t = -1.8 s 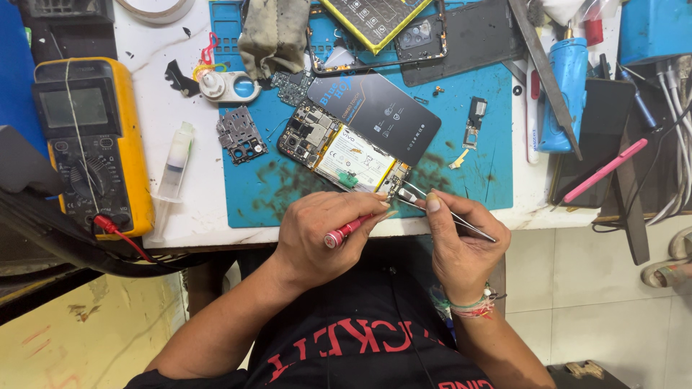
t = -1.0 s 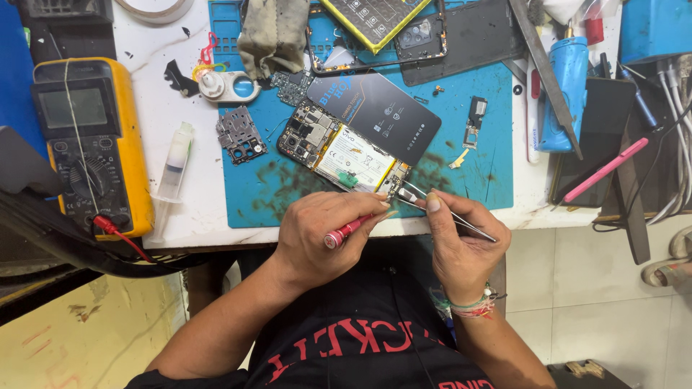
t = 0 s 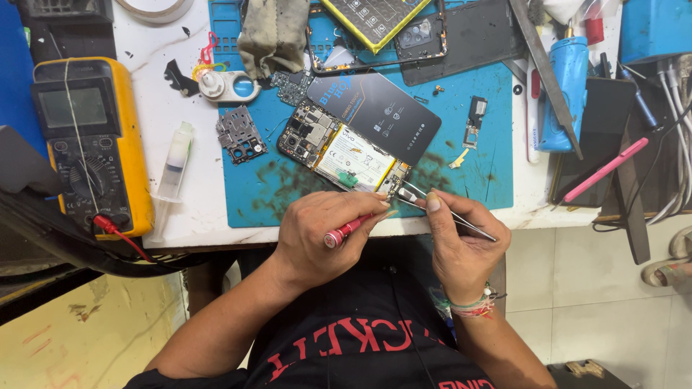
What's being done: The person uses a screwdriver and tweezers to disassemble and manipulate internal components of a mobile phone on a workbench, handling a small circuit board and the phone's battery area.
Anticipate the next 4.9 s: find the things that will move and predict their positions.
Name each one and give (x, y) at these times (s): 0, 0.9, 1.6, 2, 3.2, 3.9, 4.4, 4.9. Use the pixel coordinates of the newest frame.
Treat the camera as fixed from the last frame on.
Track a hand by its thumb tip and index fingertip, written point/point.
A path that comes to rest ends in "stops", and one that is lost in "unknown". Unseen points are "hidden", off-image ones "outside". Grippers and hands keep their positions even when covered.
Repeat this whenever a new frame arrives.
red precision screwdriver: (350, 227) (350, 227) (350, 227) hidden (362, 277) (351, 284) (257, 206) (214, 163)
metal tweezers: (449, 213) (449, 213) (449, 213) (449, 213) (441, 272) (424, 274) (473, 265) (383, 156)
right hand: (433, 200)/(434, 192) (434, 201)/(434, 192) (433, 201)/(434, 192) (433, 201)/(434, 192) (423, 263)/(425, 248) (414, 271)/(412, 260) (496, 255)/(463, 276) (360, 166)/(358, 150)

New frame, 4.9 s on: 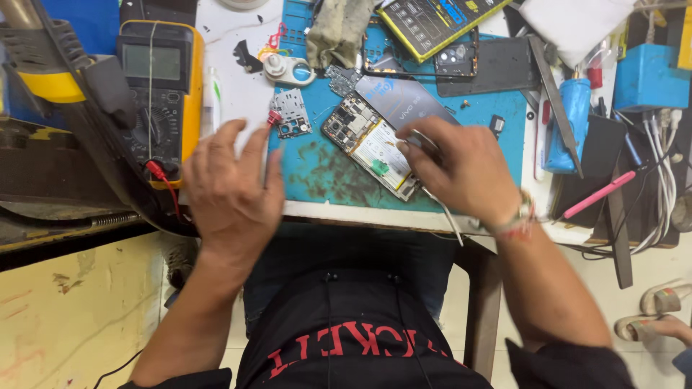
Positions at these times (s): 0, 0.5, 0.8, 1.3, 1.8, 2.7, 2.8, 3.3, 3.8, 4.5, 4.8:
red precision screwdriver: (264, 132) (259, 145) stops
metal tweezers: (426, 145) (381, 104) (371, 93) (395, 130) (402, 121) (419, 79) (426, 79) (446, 110) (434, 132) stops
opened phone with white battery: (374, 147) (382, 149) (384, 150) (383, 151) (384, 152) (393, 151) (395, 153) (398, 163) stops
left hand: (286, 157)/(271, 132) (373, 174)/(346, 124) (372, 172)/(346, 124) (370, 171)/(344, 123) (371, 170)/(347, 123) (394, 173)/(369, 117) (398, 172)/(376, 115) (399, 167)/(378, 116) (396, 166)/(375, 119) (398, 165)/(374, 125) (397, 166)/(374, 125)
right hand: (405, 150)/(404, 137) (380, 120)/(376, 105) (377, 114)/(375, 105) (392, 135)/(363, 109) (385, 124)/(379, 97) (384, 101)/(391, 80) (397, 90)/(400, 83) (432, 99)/(432, 98) (419, 129)/(423, 116) (415, 123)/(418, 114) (413, 125)/(416, 115)

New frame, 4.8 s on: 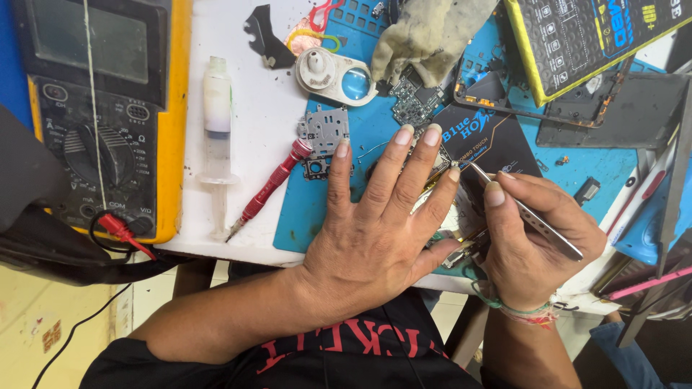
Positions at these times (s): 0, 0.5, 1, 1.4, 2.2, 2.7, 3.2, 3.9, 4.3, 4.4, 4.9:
metal tweezers: (524, 211) (526, 212) (521, 212) (525, 212) (524, 211) (527, 211) (522, 212) (502, 209) (466, 202) (461, 196) (453, 183)
opened phone with white battery: (443, 202) (442, 204) (442, 205) (442, 204) (442, 205) (443, 204) (442, 204) (444, 199) (438, 194) (434, 193) (429, 187)
left hand: (458, 245)/(444, 178) (456, 247)/(446, 178) (455, 248)/(445, 179) (456, 249)/(445, 180) (456, 249)/(446, 180) (456, 247)/(447, 179) (456, 247)/(447, 178) (444, 247)/(428, 202) (435, 248)/(422, 207) (433, 247)/(419, 210) (428, 261)/(415, 213)
right hand: (498, 189)/(508, 178) (498, 190)/(507, 181) (496, 191)/(505, 181) (497, 192)/(508, 182) (497, 190)/(509, 179) (498, 189)/(508, 182) (497, 187)/(504, 183) (486, 190)/(483, 163) (454, 215)/(447, 176) (442, 217)/(444, 173) (434, 222)/(437, 187)

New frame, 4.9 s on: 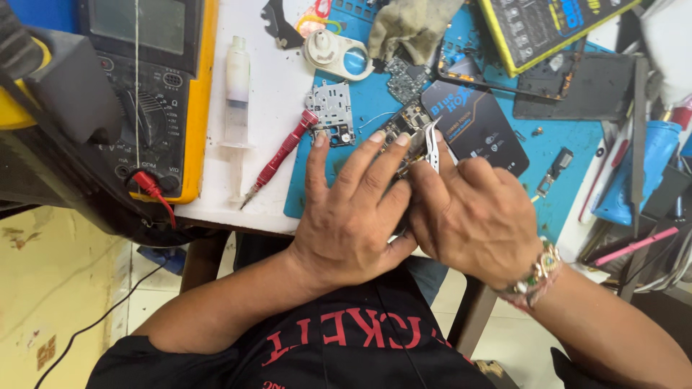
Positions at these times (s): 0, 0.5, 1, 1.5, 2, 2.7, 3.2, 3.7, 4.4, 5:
metal tweezers: (434, 157) (567, 227) (561, 227) (556, 229) (551, 228) (558, 233) (553, 225) (555, 226) (566, 236) (564, 230)
opened phone with white battery: (413, 162) (438, 176) (442, 177) (445, 179) (442, 179) (444, 182) (443, 179) (444, 178) (446, 192) (449, 200)
left hand: (417, 231)/(402, 186) (445, 217)/(438, 135) (449, 220)/(442, 141) (450, 227)/(443, 140) (453, 224)/(445, 142) (452, 227)/(438, 143) (452, 217)/(433, 140) (446, 210)/(428, 140) (437, 222)/(416, 133) (431, 240)/(406, 156)
right hand: (420, 195)/(420, 159) (543, 201)/(562, 191) (531, 207)/(549, 200) (525, 208)/(546, 204) (521, 206)/(543, 203) (526, 210)/(552, 202) (520, 207)/(543, 198) (523, 207)/(546, 198) (534, 215)/(558, 207) (534, 209)/(556, 201)

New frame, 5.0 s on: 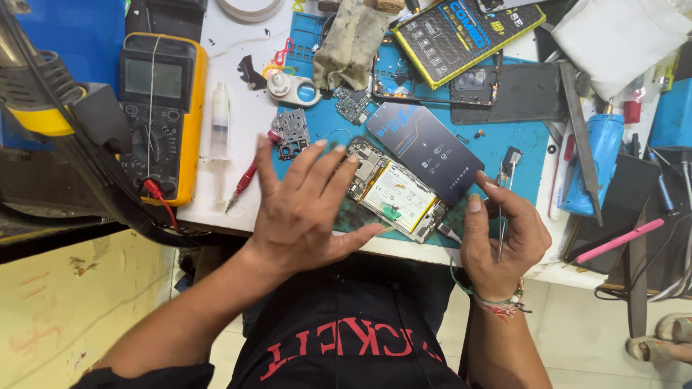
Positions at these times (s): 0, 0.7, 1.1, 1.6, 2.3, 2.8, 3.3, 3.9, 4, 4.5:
metal tweezers: (503, 211) (503, 209) (505, 214) (505, 214) (518, 222) (503, 224) (463, 238) (421, 200) stops
left hand: (383, 228)/(351, 159) (388, 255)/(359, 171) (367, 237)/(366, 162) (355, 252)/(341, 198) (362, 231)/(354, 168) (359, 227)/(352, 195) stops
right hand: (475, 197)/(488, 185) (476, 196)/(488, 184) (477, 199)/(491, 187) (478, 197)/(490, 187) (508, 210)/(519, 188) (486, 202)/(499, 183) (435, 218)/(451, 205) (395, 196)/(400, 185) stops

